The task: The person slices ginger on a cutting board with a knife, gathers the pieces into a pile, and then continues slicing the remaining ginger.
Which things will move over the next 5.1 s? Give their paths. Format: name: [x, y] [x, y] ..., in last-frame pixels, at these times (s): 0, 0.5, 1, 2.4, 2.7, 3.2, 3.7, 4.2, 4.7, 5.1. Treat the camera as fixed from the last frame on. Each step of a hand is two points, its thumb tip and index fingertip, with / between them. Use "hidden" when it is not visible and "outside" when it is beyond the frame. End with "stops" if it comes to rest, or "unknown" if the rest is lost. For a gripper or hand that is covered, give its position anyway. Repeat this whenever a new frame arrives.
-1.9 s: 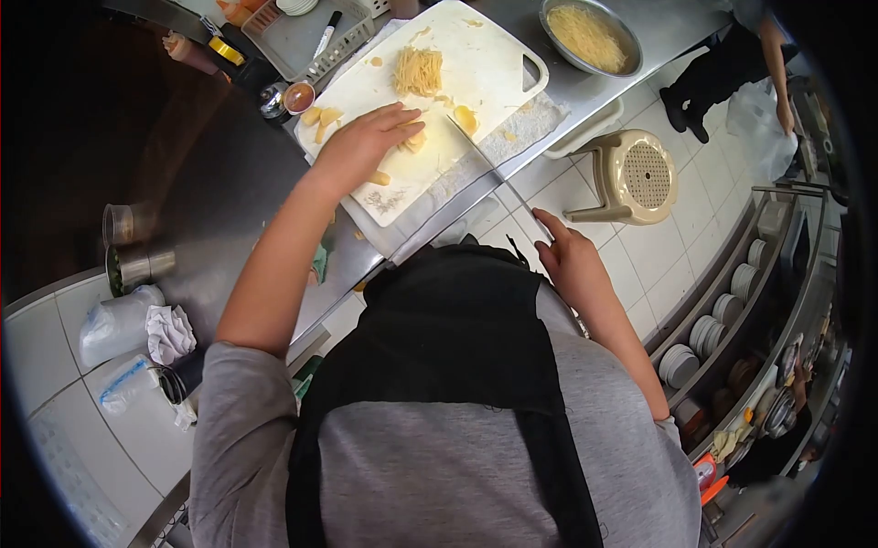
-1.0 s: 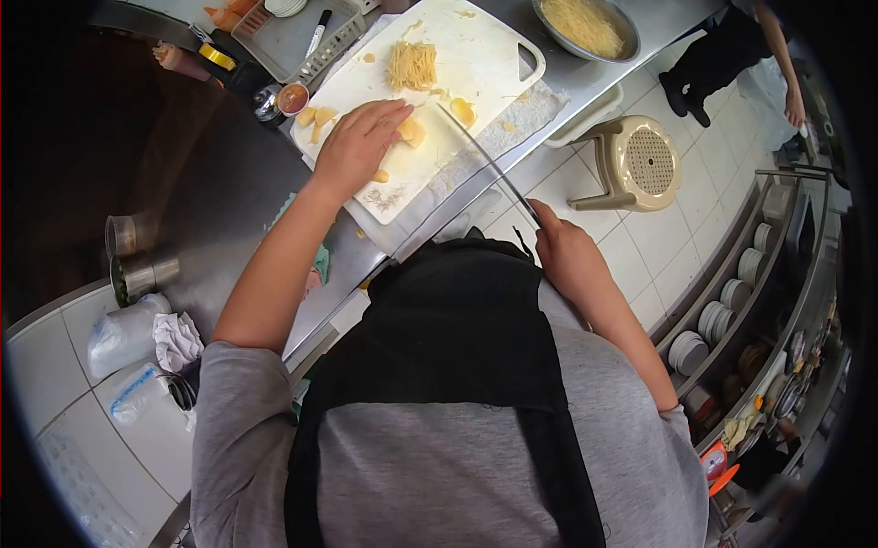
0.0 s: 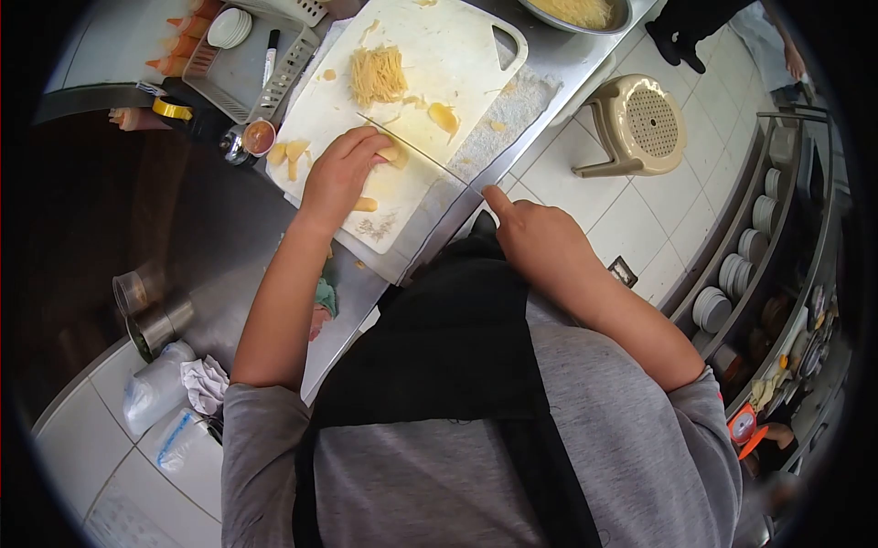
long kitchen knife: [439, 166] [440, 167] [432, 161] [427, 164] [418, 155] [421, 164] [421, 164] [414, 157] [412, 157] [426, 166]
right hand: [513, 224]/[496, 199] [515, 222]/[505, 207] [503, 216]/[494, 199] [493, 212]/[487, 199] [491, 207]/[483, 194] [487, 215]/[480, 198] [492, 217]/[483, 198] [485, 206]/[477, 191] [477, 206]/[471, 193] [503, 222]/[487, 195]

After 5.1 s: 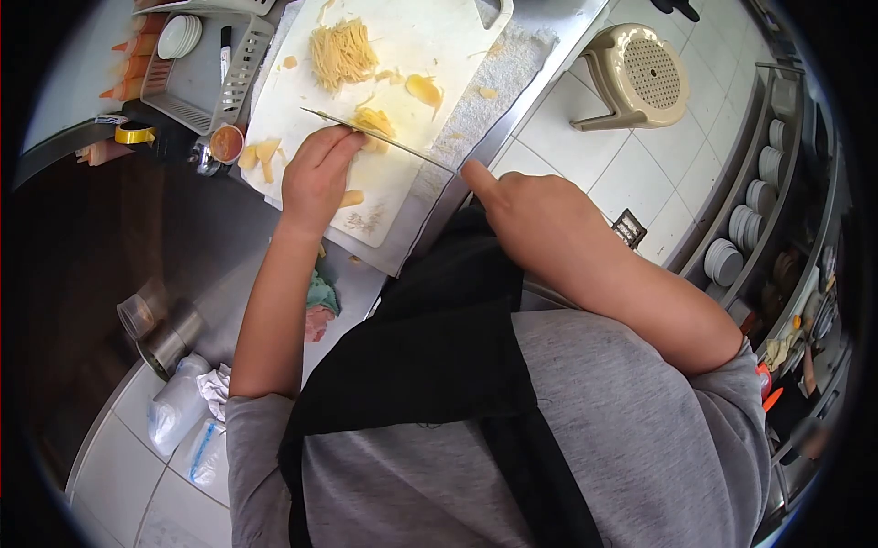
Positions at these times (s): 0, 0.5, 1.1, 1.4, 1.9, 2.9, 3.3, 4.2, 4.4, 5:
long kitchen knife: [409, 151] [388, 139] [380, 137] [382, 139] [397, 149] [378, 138] [390, 148] [385, 145] [371, 136] [369, 135]
right hand: [505, 206]/[483, 177] [472, 188]/[465, 175] [465, 187]/[459, 172] [467, 189]/[461, 174] [476, 200]/[472, 187] [463, 188]/[457, 174] [470, 198]/[460, 180] [457, 177]/[451, 164] [451, 174]/[451, 166] [442, 168]/[442, 160]

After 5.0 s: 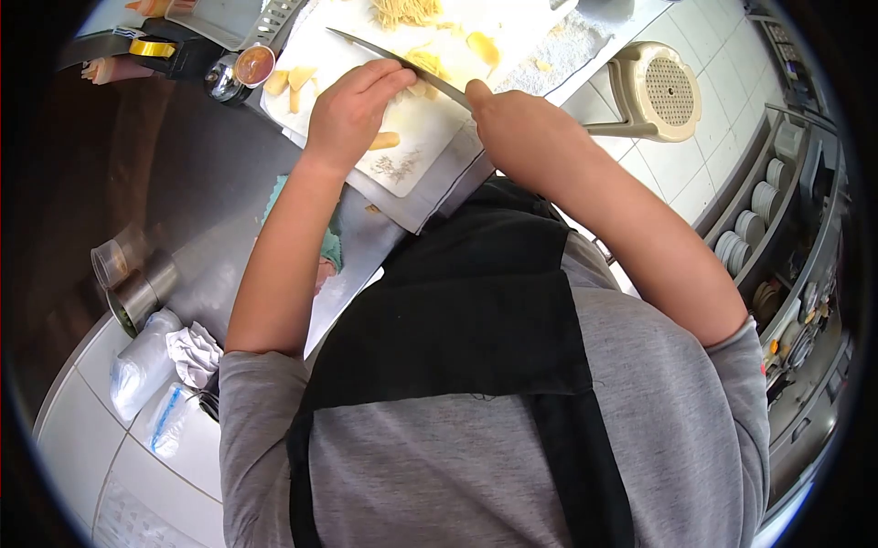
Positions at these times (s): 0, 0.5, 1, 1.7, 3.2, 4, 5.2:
long kitchen knife: [425, 75] [418, 74] [424, 80] [418, 75] [435, 82] [431, 83] [441, 87]

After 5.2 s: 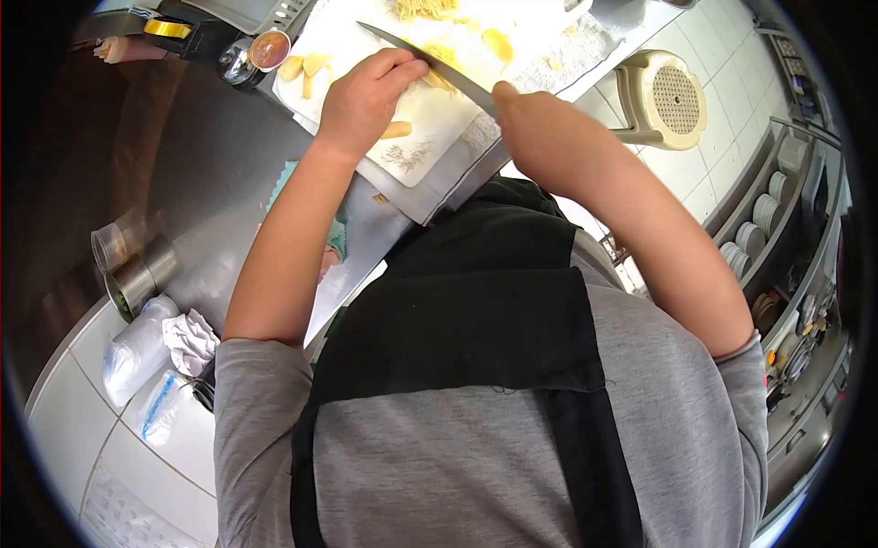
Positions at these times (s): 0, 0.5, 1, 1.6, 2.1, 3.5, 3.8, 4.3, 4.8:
long kitchen knife: [457, 78] [461, 77] [462, 82] [442, 78] [500, 59] [449, 89] [450, 88] [460, 89] [455, 97]
peeled ginger chunk: [436, 81] [437, 80] [436, 80] [428, 80] [424, 76] [419, 83] stops
left hand: [402, 78]/[420, 67] [401, 79]/[421, 69] [402, 78]/[420, 69] [401, 78]/[421, 68] [414, 88]/[411, 79] [406, 86]/[406, 72] stops
right hand: [520, 122]/[518, 116] [505, 119]/[514, 109] [521, 127]/[517, 117] [496, 127]/[492, 118] [547, 116]/[557, 107] [513, 139]/[506, 130] [518, 143]/[509, 127] [530, 136]/[522, 125] [518, 150]/[512, 135]

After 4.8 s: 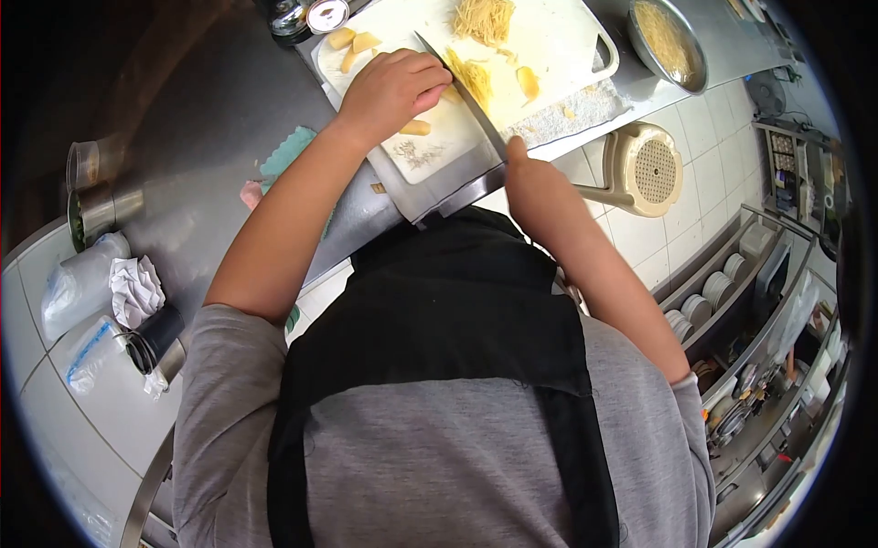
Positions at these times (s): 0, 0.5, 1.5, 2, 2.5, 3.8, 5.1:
long kitchen knife: [480, 115] [480, 116] [492, 123] [491, 124] [484, 117] [473, 120] [458, 100]
right hand: [521, 176]/[518, 163] [518, 176]/[517, 162] [531, 179]/[528, 167] [531, 176]/[527, 166] [525, 174]/[521, 161] [509, 172]/[508, 163] [496, 161]/[493, 153]

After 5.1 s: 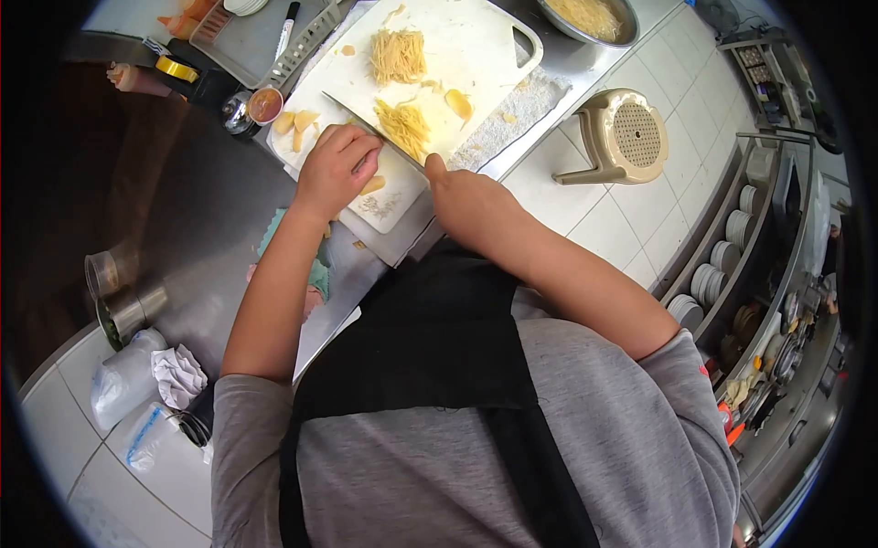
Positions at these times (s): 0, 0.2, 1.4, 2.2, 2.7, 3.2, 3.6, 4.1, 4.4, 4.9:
long kitchen knife: [395, 148] [400, 154] [443, 170] [605, 239] [503, 182] [425, 168] [428, 169] [437, 180] [432, 171] [423, 174]
flat oval ginger slice: [458, 103] [458, 103] [458, 103] [448, 92] [378, 173] [374, 168] [380, 164] stops
left hand: [373, 154]/[377, 144] [366, 150]/[370, 140] [381, 137]/[397, 130] [443, 97]/[448, 83] [368, 172]/[369, 162] [359, 165]/[354, 155] [371, 161]/[369, 152] [378, 166]/[377, 157] stops
right hand: [447, 192]/[444, 184] [454, 208]/[450, 195] [486, 224]/[486, 200] [631, 291]/[629, 261] [559, 238]/[550, 209] [477, 206]/[478, 189] [487, 208]/[482, 191] [497, 226]/[495, 210] [488, 220]/[487, 202] [478, 222]/[475, 204]

